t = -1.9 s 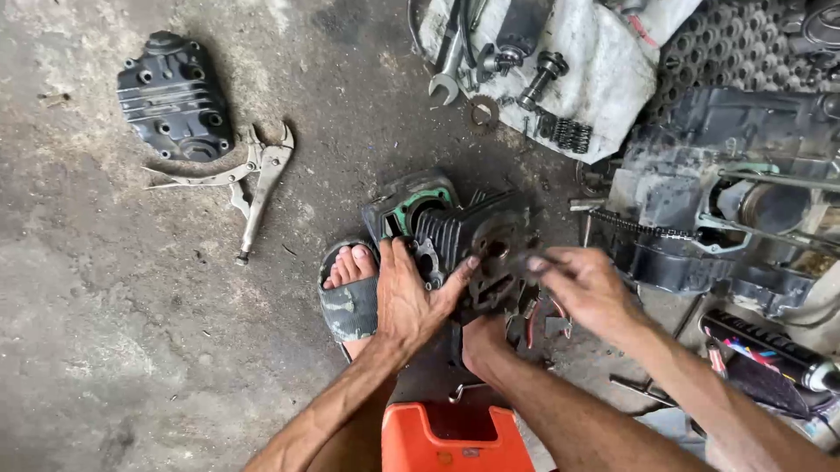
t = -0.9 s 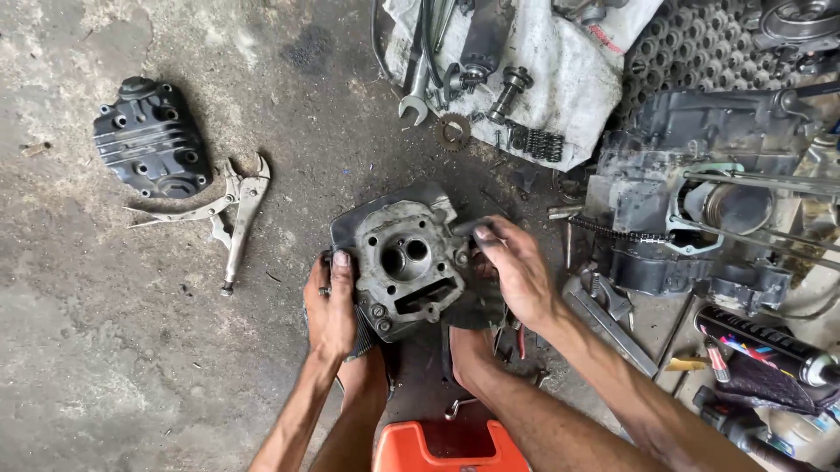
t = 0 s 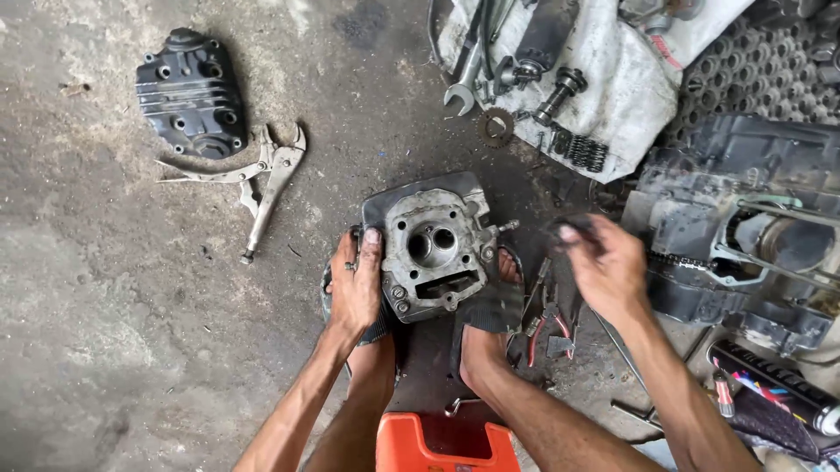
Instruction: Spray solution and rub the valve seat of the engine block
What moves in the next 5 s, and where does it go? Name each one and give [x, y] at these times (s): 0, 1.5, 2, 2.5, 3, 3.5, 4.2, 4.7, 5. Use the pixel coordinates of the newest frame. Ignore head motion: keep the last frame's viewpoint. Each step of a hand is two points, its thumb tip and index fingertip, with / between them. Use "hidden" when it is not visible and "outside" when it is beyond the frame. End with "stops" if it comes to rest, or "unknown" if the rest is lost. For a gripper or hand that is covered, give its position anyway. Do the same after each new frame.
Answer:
steel engine valve: hidden [424, 262] [432, 255] [438, 244] [445, 239] hidden hidden [567, 142] [563, 140]
left hand: [368, 233]/[378, 241] [382, 237]/[373, 243] [385, 237]/[364, 239] [382, 236]/[359, 236] [382, 234]/[366, 237] [382, 230]/[363, 229] [379, 231]/[358, 230] [382, 221]/[360, 224] [373, 235]/[355, 234]
right hand: [565, 247]/[563, 225] [431, 274]/[449, 288] [442, 260]/[483, 185] [441, 253]/[474, 177] [461, 253]/[475, 223] [431, 255]/[451, 230] [572, 189]/[584, 186] [548, 169]/[561, 164] [561, 240]/[566, 238]

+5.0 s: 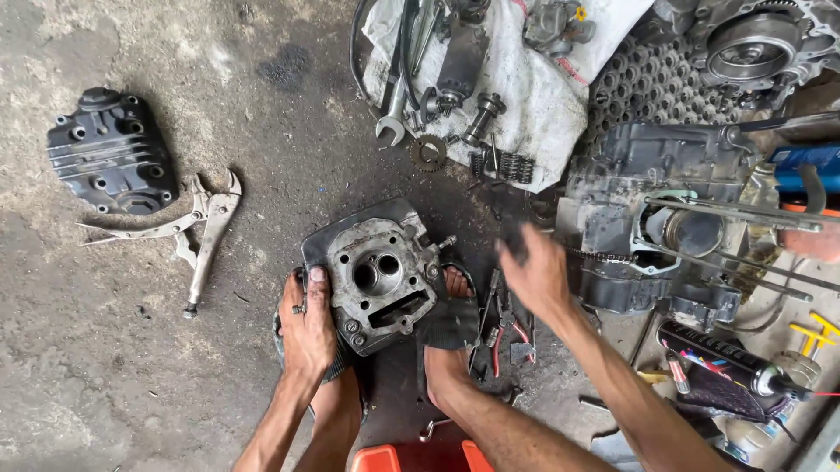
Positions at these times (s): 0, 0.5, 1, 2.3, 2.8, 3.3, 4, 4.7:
steel engine valve: hidden hidden [523, 289] [375, 289] [369, 294] [358, 275] [374, 272] [385, 268]
left hand: [313, 270]/[298, 271] [312, 276]/[299, 268] [316, 273]/[320, 289] [323, 272]/[316, 295] [323, 269]/[296, 275] [322, 270]/[296, 276] [324, 274]/[305, 279] [325, 275]/[312, 279]
right hand: [501, 251]/[505, 248] [489, 316]/[493, 309] [519, 299]/[524, 281] [374, 299]/[390, 296] [374, 301]/[377, 289] [384, 274]/[391, 260] [376, 293]/[392, 284] [386, 273]/[424, 214]

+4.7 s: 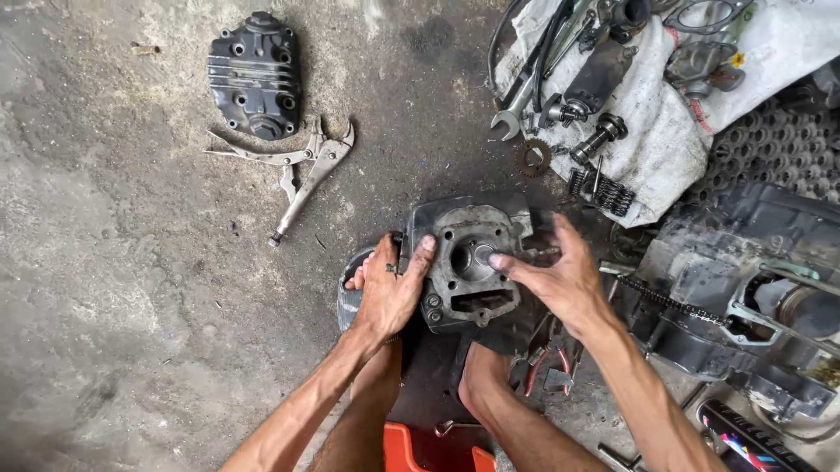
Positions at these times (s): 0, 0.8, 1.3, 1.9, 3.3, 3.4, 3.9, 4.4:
finned metal cylinder head: [474, 266] [500, 257] [483, 264] stops
steel engine valve: [484, 256] [510, 250] [498, 258] stops
left hand: [431, 244]/[404, 246] [477, 244]/[437, 194] [512, 324]/[504, 256] [507, 326]/[502, 262] [478, 221]/[457, 182] stops
right hand: [490, 260]/[534, 215] [514, 245]/[561, 215] [537, 256]/[544, 240] [540, 271]/[553, 250] [498, 294]/[496, 268] [506, 299]/[496, 274] [523, 295]/[514, 275] [526, 293]/[518, 280]

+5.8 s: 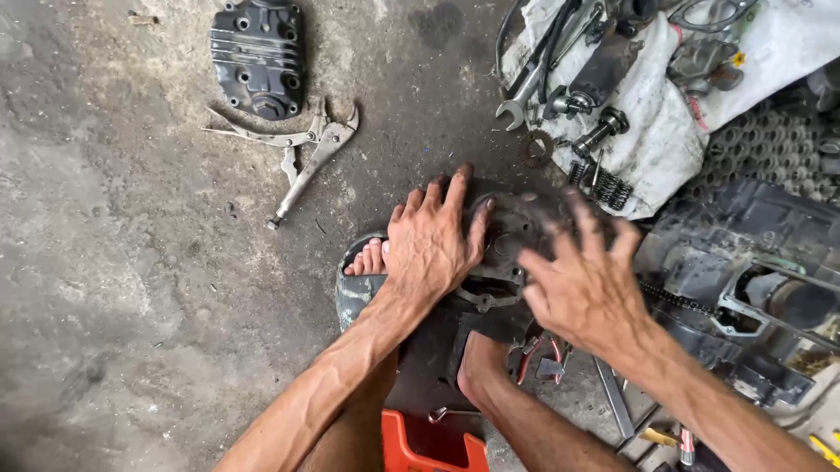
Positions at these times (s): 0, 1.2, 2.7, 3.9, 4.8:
right hand: [544, 277]/[527, 263] [542, 281]/[531, 255] [539, 285]/[532, 260] [543, 283]/[535, 259] [538, 272]/[526, 241]

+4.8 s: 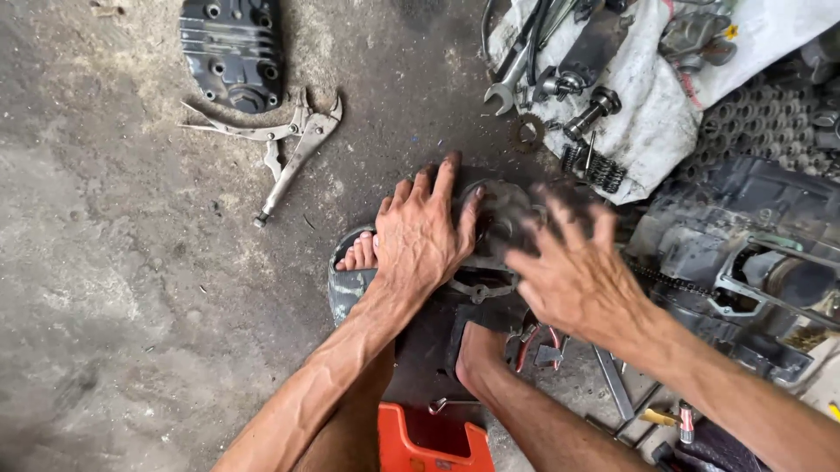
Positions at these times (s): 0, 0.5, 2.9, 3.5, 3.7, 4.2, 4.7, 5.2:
finned metal cylinder head: [488, 235] [491, 234] [514, 241] [500, 234] stops
black spray can with red straw: hidden hidden [662, 463] [593, 370] [582, 363] stops
left hand: [482, 190]/[458, 154] [480, 193]/[456, 157] [506, 313]/[529, 242] [498, 306]/[498, 228] [501, 305]/[497, 228] [502, 307]/[504, 229] stops
right hand: [533, 260]/[520, 229] [539, 262]/[529, 240] [637, 469]/[698, 450] [568, 370]/[581, 344] [562, 367]/[572, 342] [559, 360]/[578, 352] stops

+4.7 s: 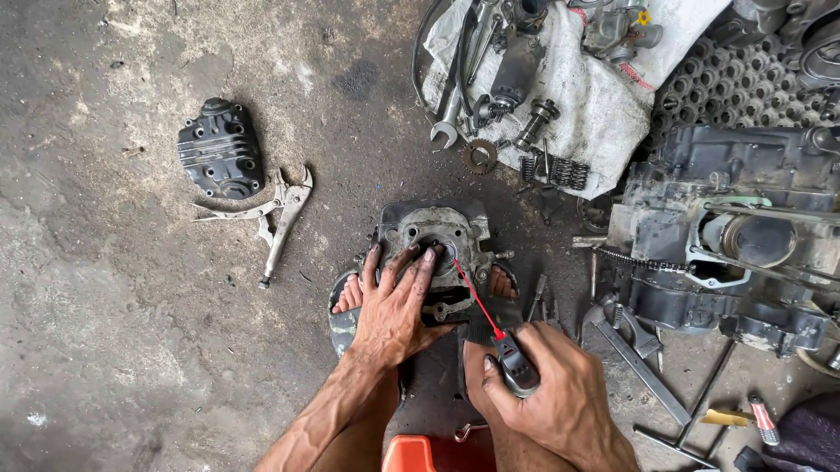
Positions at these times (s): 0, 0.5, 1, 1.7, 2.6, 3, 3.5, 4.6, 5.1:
black spray can with red straw: [514, 362] [513, 360] [557, 362] [561, 359] [585, 244] [569, 236] stops
left hand: [461, 323]/[434, 253] [462, 323]/[433, 254] [458, 323]/[443, 256] [461, 322]/[453, 258] [453, 321]/[446, 256] [449, 326]/[417, 244] [410, 227]/[376, 202] stops
right hand: [493, 362]/[511, 352] [490, 360]/[512, 356] [523, 365]/[550, 358] [528, 358]/[556, 355] [574, 242]/[618, 236] [541, 297]/[566, 263] [450, 288]/[449, 261] [461, 261]/[482, 200] [447, 254]/[475, 198]

